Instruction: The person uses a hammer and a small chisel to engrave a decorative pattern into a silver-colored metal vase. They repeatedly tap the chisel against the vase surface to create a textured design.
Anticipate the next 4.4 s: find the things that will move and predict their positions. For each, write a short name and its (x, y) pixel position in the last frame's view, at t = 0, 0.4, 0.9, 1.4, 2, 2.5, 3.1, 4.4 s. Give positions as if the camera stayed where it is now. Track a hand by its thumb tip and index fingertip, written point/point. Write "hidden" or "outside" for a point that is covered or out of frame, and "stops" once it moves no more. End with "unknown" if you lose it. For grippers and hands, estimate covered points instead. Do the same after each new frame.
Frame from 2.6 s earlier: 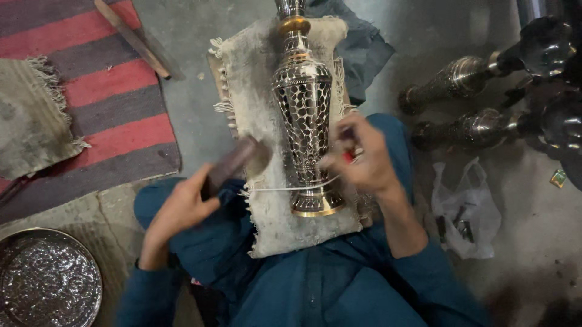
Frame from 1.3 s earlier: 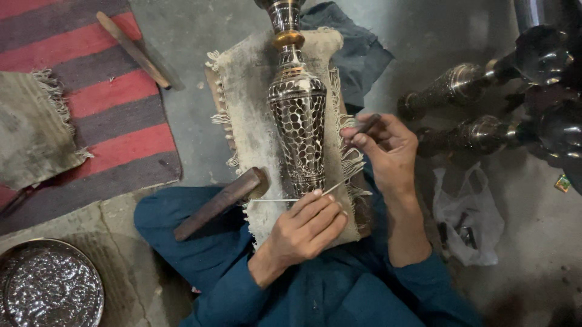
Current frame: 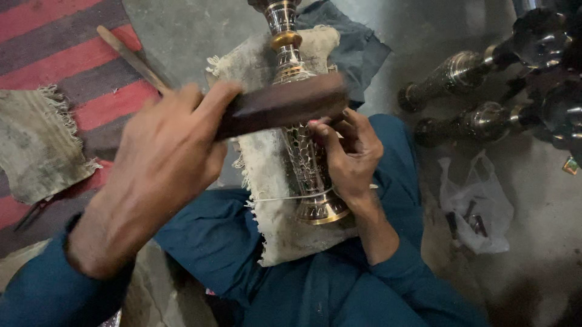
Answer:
dark wooden mallet stick: (232, 115) (185, 81) (260, 88) (199, 72) (215, 73) (221, 78) (209, 80) (194, 121)
left hand: (213, 133)/(228, 96) (227, 83)/(279, 44) (244, 97)/(290, 38) (240, 72)/(283, 44) (247, 68)/(291, 41) (234, 76)/(271, 52) (223, 79)/(265, 51) (211, 113)/(242, 74)
right hand: (322, 126)/(331, 108) (316, 127)/(321, 114) (320, 123)/(326, 109) (319, 124)/(325, 111) (318, 123)/(321, 111) (320, 124)/(322, 113) (319, 123)/(321, 116) (315, 129)/(315, 108)

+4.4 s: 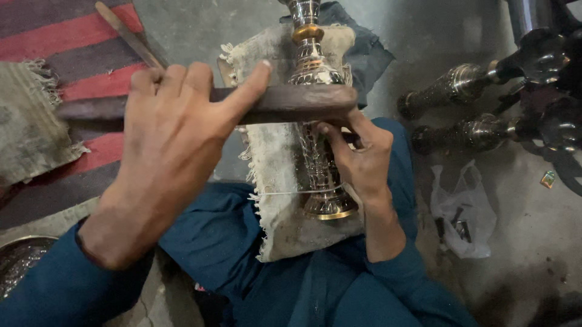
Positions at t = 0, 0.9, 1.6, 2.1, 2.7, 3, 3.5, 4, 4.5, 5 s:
dark wooden mallet stick: (209, 106) (260, 97) (217, 96) (269, 90) (270, 91) (227, 125) (251, 121) (234, 106) (245, 117) (227, 115)
small metal chisel: hidden (333, 118) (329, 119) (330, 116) (333, 116) (338, 121) (331, 122) (316, 116) (330, 120) (329, 120)
left hand: (225, 101)/(262, 62) (238, 90)/(275, 54) (232, 94)/(265, 59) (235, 103)/(267, 56) (241, 109)/(260, 59) (262, 155)/(246, 118) (243, 150)/(249, 95) (227, 136)/(224, 74) (234, 147)/(243, 80) (220, 109)/(252, 72)
right hand: (323, 126)/(325, 106) (325, 122)/(331, 110) (322, 122)/(326, 112) (324, 123)/(327, 108) (332, 120)/(335, 107) (333, 127)/(336, 115) (323, 131)/(329, 112) (317, 131)/(313, 110) (323, 125)/(329, 108) (321, 126)/(327, 112)

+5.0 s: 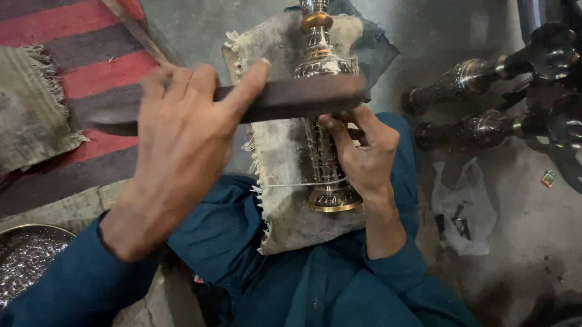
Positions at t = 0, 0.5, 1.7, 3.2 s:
dark wooden mallet stick: (232, 104) (255, 101) (230, 101) (227, 113)
left hand: (224, 98)/(258, 60) (236, 112)/(259, 67) (215, 106)/(237, 70) (221, 140)/(218, 87)
right hand: (325, 119)/(332, 104) (331, 116)/(330, 100) (336, 113)/(336, 100) (326, 126)/(328, 102)

